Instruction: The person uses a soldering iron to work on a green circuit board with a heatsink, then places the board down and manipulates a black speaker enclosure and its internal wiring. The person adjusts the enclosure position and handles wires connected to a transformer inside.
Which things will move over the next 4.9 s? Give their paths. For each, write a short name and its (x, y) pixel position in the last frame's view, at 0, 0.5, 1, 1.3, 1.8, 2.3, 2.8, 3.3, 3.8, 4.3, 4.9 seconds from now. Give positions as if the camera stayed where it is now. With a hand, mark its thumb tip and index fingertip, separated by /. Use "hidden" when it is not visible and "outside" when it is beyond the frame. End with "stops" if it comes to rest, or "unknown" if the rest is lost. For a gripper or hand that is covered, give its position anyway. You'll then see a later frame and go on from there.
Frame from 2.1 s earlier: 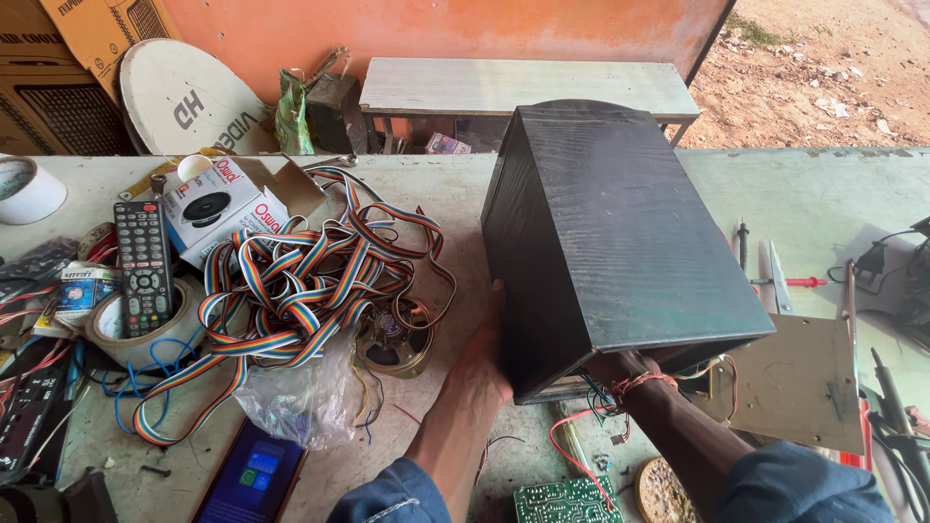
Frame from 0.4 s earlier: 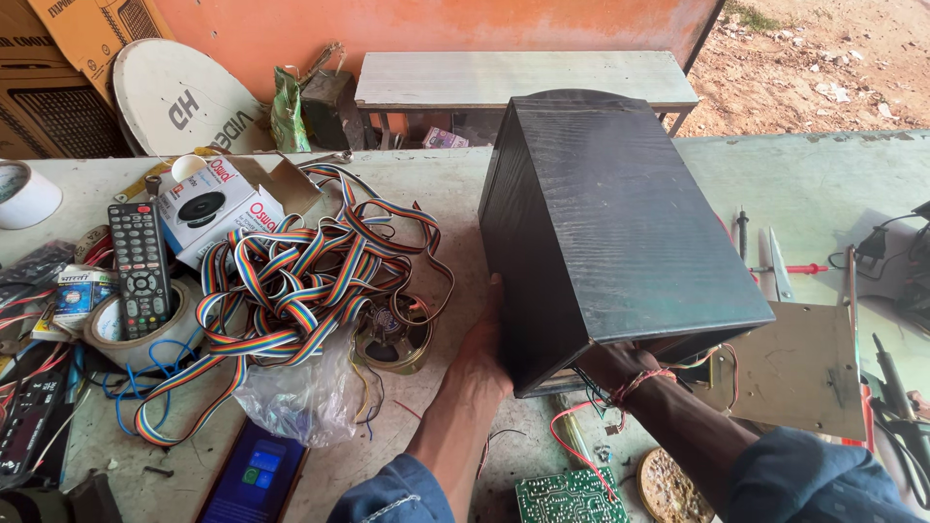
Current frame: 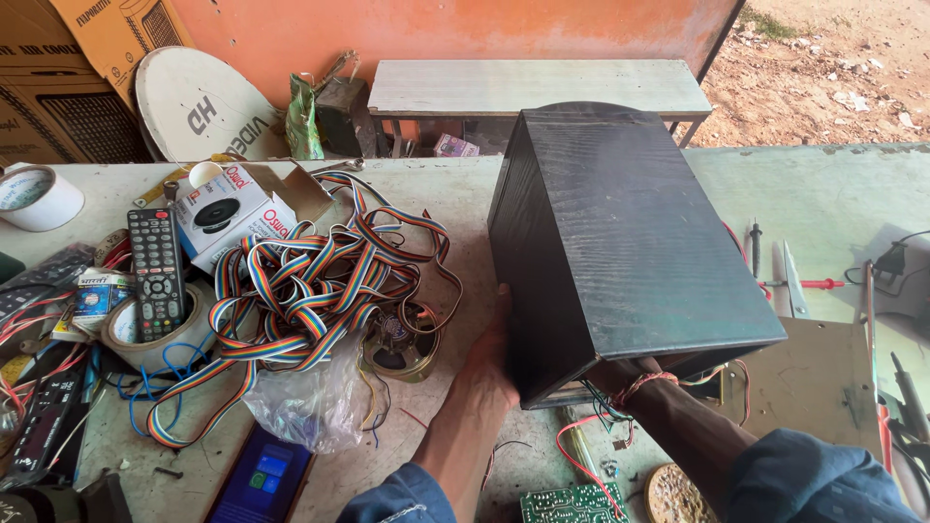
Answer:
right hand: (550, 325)/(548, 310) (565, 323)/(563, 308) (560, 331)/(557, 316) (555, 331)/(551, 316) (554, 326)/(551, 310) (549, 326)/(544, 309) (547, 328)/(543, 312) (553, 327)/(548, 310) (572, 339)/(568, 322) (554, 329)/(548, 311) (562, 338)/(557, 320)

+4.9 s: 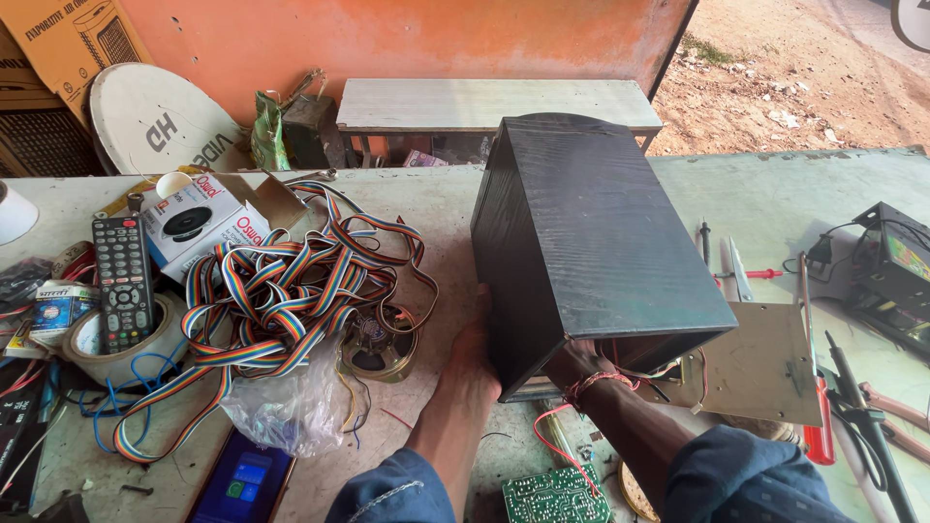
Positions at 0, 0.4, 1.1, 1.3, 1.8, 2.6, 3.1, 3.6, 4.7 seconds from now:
left hand: (484, 290)/(520, 290) (487, 291)/(522, 291) (484, 287)/(518, 288) (486, 289)/(519, 289) (485, 288)/(520, 289) (483, 285)/(519, 308) (482, 286)/(513, 304) (485, 290)/(500, 314) (480, 306)/(511, 319)
right hand: (538, 333)/(533, 317) (529, 330)/(523, 313) (539, 343)/(532, 326) (532, 337)/(525, 321) (531, 332)/(524, 314) (556, 355)/(559, 335) (556, 353)/(555, 350) (560, 348)/(556, 340) (430, 388)/(450, 394)

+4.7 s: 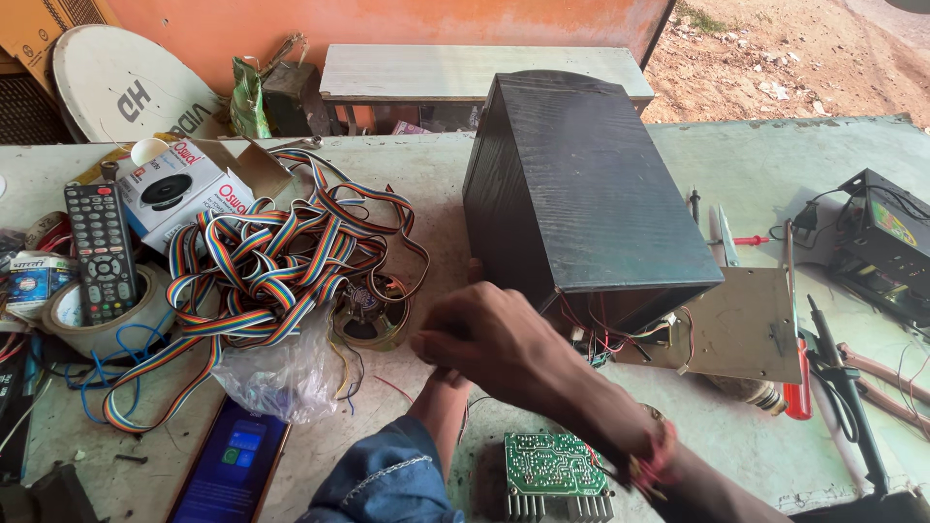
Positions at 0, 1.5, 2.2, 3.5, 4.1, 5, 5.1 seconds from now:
left hand: (477, 277)/(507, 290) (482, 274)/(488, 302) (483, 269)/(487, 293) (471, 267)/(500, 290) stops
right hand: (433, 349)/(452, 355) (383, 307)/(383, 317) (369, 283)/(380, 272) (515, 372)/(517, 362) (569, 310)/(570, 309) (547, 328)/(550, 320) (546, 329)/(550, 321)

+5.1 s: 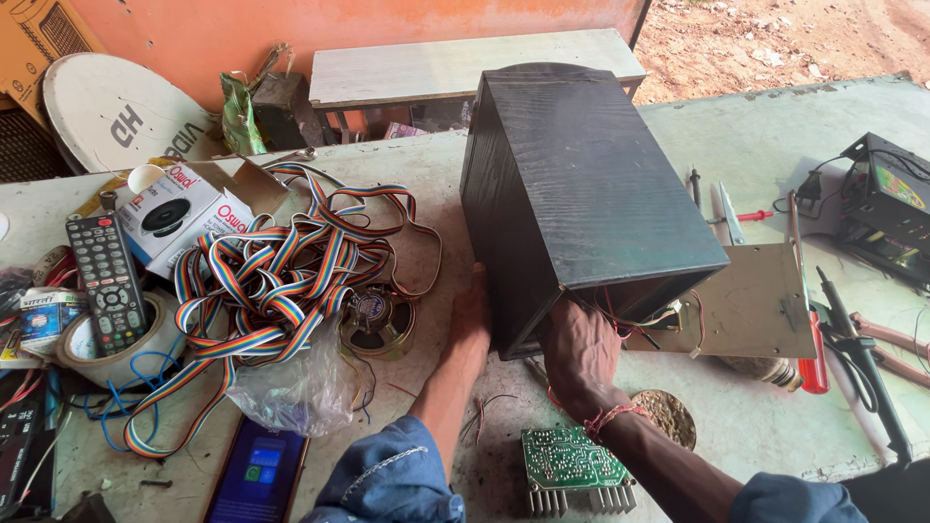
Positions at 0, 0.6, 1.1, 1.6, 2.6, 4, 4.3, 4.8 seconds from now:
right hand: (547, 321)/(550, 312) (544, 334)/(571, 307) (544, 327)/(562, 313) (547, 330)/(538, 327) (547, 319)/(559, 315) stops

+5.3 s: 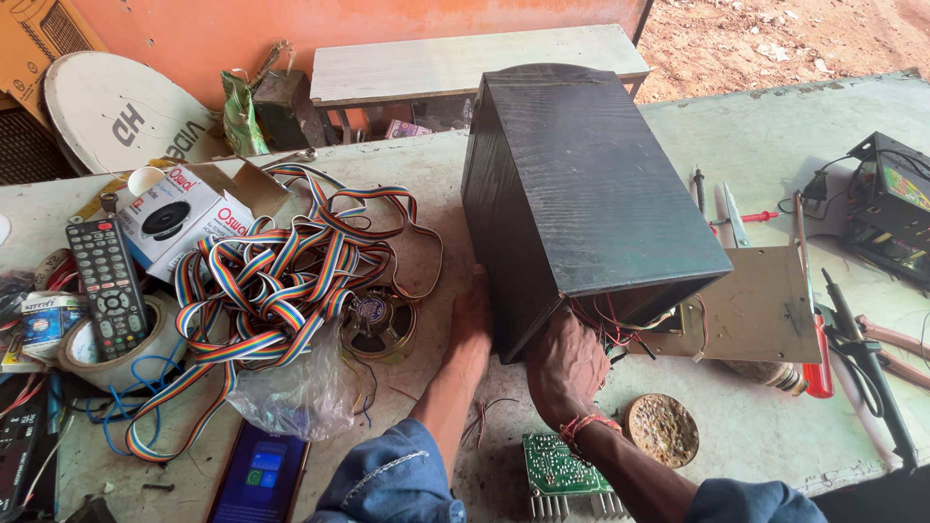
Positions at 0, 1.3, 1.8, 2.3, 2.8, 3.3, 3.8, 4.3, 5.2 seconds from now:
bunch of thin speaker wires with connectors: (613, 333) (613, 333) (613, 333) (613, 386) (622, 382) (623, 373) (633, 369) (645, 367) (638, 360)
left hand: (477, 265)/(504, 288) (485, 250)/(474, 272) (555, 427)/(553, 417) (592, 389)/(585, 388) (597, 381)/(602, 366) (611, 382)/(608, 346) (601, 370)/(607, 350) (623, 363)/(614, 354) (614, 360)/(608, 355)
right hand: (544, 332)/(556, 322) (604, 397)/(603, 403) (583, 462)/(591, 465) (649, 451)/(652, 459) (634, 393)/(624, 386) (653, 404)/(631, 376) (666, 383)/(647, 360) (654, 388)/(637, 356) (658, 387)/(637, 358)

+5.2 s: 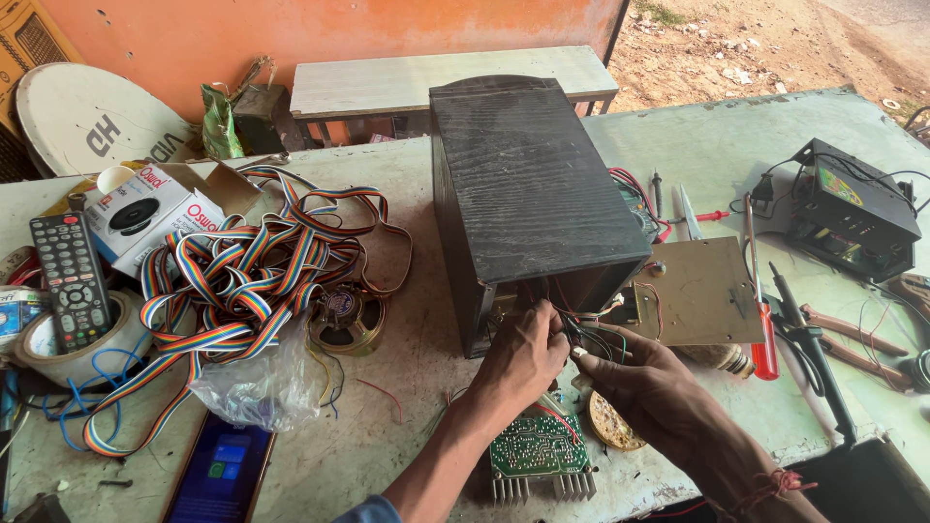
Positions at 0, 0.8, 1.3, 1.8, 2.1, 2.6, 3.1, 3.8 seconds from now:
bunch of thin speaker wires with connectors: (577, 328) (576, 328) (568, 332) (559, 331) (561, 332) (565, 328) (555, 335) (547, 335)
left hand: (559, 333)/(554, 329) (579, 347)/(562, 344) (556, 356)/(552, 324) (547, 353)/(545, 329) (555, 350)/(554, 333) (548, 342)/(556, 327) (549, 360)/(550, 336) (520, 362)/(511, 360)
right hand: (594, 353)/(579, 330) (591, 340)/(583, 334) (587, 340)/(589, 330) (561, 343)/(558, 334) (566, 333)/(565, 328) (567, 353)/(552, 342) (555, 336)/(554, 362) (570, 341)/(565, 322)

